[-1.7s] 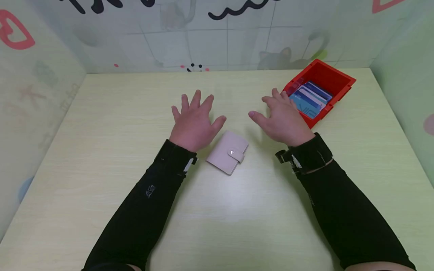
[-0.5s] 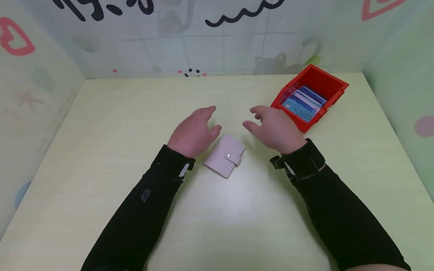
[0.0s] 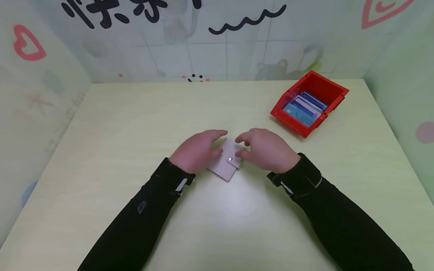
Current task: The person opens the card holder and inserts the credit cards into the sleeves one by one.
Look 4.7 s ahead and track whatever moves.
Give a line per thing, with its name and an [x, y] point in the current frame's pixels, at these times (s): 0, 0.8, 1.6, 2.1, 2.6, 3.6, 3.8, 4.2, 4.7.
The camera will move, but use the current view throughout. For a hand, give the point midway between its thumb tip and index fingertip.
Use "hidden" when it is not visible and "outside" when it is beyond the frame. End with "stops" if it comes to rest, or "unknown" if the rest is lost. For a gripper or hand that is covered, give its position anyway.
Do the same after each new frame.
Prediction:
pale pink card holder: [227, 161] [226, 162] [229, 163] [228, 164] [228, 164] [229, 164] [231, 163] [233, 162] [236, 163]
left hand: [221, 140] [222, 150] [227, 158] [225, 161] [225, 160] [225, 159] [227, 157] [230, 158] [240, 170]
right hand: [234, 150] [226, 163] [228, 160] [228, 157] [228, 159] [230, 156] [234, 156] [246, 157] [248, 158]

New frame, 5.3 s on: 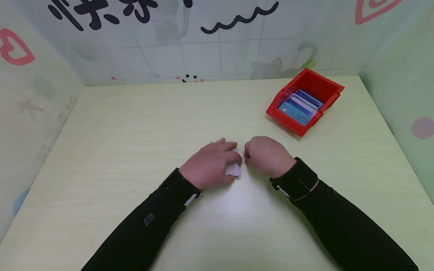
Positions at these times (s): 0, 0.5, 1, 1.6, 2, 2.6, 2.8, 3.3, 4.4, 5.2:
pale pink card holder: [232, 164] [231, 163] [230, 159] [229, 152] stops
blue VIP card: [294, 114] [294, 114] [294, 114] [294, 114] [294, 114] [294, 114] [294, 114] [294, 114] [287, 109] [287, 108]
left hand: [234, 170] [233, 168] [228, 162] [209, 147] [205, 147] [208, 150] stops
right hand: [244, 158] [244, 158] [246, 157] [253, 153] [254, 152] [254, 152] [254, 151] [275, 118] [291, 115] [291, 113]

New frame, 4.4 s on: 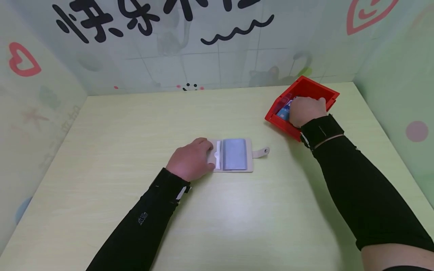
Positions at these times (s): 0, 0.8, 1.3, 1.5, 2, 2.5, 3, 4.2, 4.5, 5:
blue VIP card: [285, 114] [285, 113] [288, 115] [288, 113] [290, 111] [287, 101] [265, 116] [225, 139] [218, 141] [215, 147]
left hand: [210, 156] [209, 156] [210, 156] [210, 156] [210, 157] [209, 153] [213, 145] [215, 134] [211, 134] [208, 139]
right hand: [289, 120] [288, 118] [287, 117] [286, 114] [289, 111] [286, 97] [267, 111] [235, 137] [236, 147] [237, 153]

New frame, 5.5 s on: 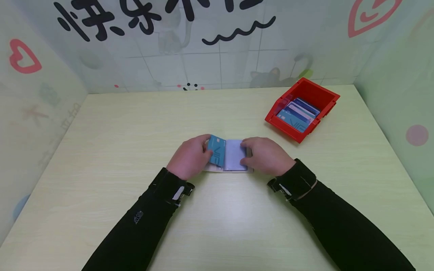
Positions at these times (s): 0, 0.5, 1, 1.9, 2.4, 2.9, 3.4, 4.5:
blue VIP card: [216, 151] [218, 153] [220, 154] [225, 154] [229, 155] [233, 155] stops
left hand: [209, 143] [210, 146] [212, 147] [216, 151] [219, 151] [222, 154] [223, 156] [225, 159]

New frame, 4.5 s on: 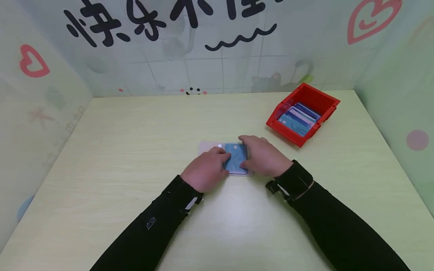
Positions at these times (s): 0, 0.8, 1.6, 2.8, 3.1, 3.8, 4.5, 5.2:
blue VIP card: [235, 158] [234, 159] [231, 158] [224, 153] [218, 154] [215, 157] stops
left hand: [227, 162] [226, 162] [230, 162] [222, 153] [214, 147] [206, 151] [209, 154] [207, 156]
right hand: [236, 152] [234, 146] [236, 143] [235, 148] [234, 154] [234, 155] [248, 139] [289, 128]

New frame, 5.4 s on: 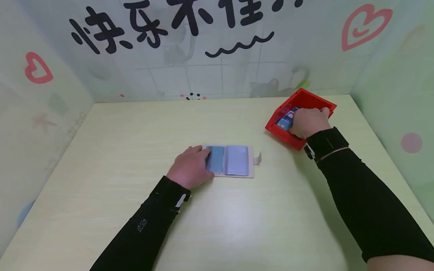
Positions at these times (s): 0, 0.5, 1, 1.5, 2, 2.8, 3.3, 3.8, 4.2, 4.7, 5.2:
blue VIP card: [285, 125] [284, 125] [284, 124] [286, 124] [281, 118] [238, 143] [233, 156] [232, 159] [229, 160] [226, 161] [222, 163]
right hand: [289, 132] [290, 134] [291, 132] [287, 128] [281, 115] [232, 143] [226, 157] [226, 161] [224, 163] [225, 166] [222, 167]

